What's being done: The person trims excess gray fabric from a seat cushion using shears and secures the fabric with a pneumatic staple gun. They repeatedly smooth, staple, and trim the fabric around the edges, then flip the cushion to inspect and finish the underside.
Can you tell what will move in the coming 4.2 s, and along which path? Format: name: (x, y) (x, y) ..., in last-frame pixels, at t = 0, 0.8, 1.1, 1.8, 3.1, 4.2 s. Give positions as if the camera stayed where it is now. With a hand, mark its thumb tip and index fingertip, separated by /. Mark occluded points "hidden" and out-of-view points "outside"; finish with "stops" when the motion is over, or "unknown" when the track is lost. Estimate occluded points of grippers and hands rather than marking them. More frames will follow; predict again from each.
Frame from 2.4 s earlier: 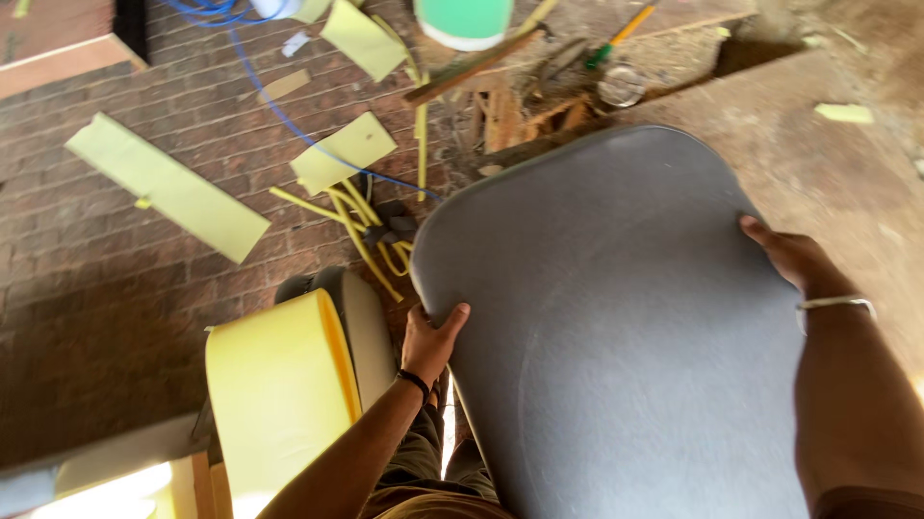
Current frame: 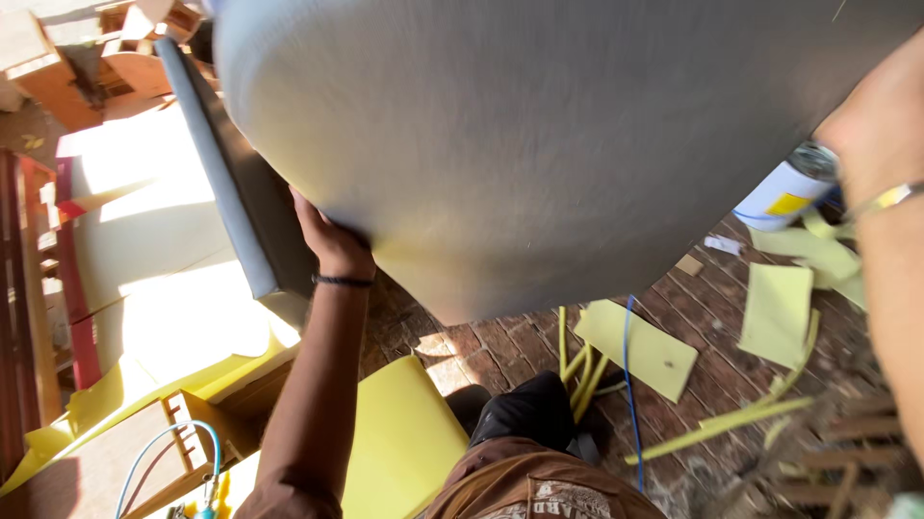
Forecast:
gray upholstered cushion: (556, 144) (409, 156) (388, 187) (379, 192) (378, 177) (436, 123)
left hand: (293, 188)/(318, 157) (312, 240)/(315, 237) (334, 273)/(343, 275) (383, 222)/(369, 240) (388, 228)/(378, 243) (444, 253)/(451, 263)

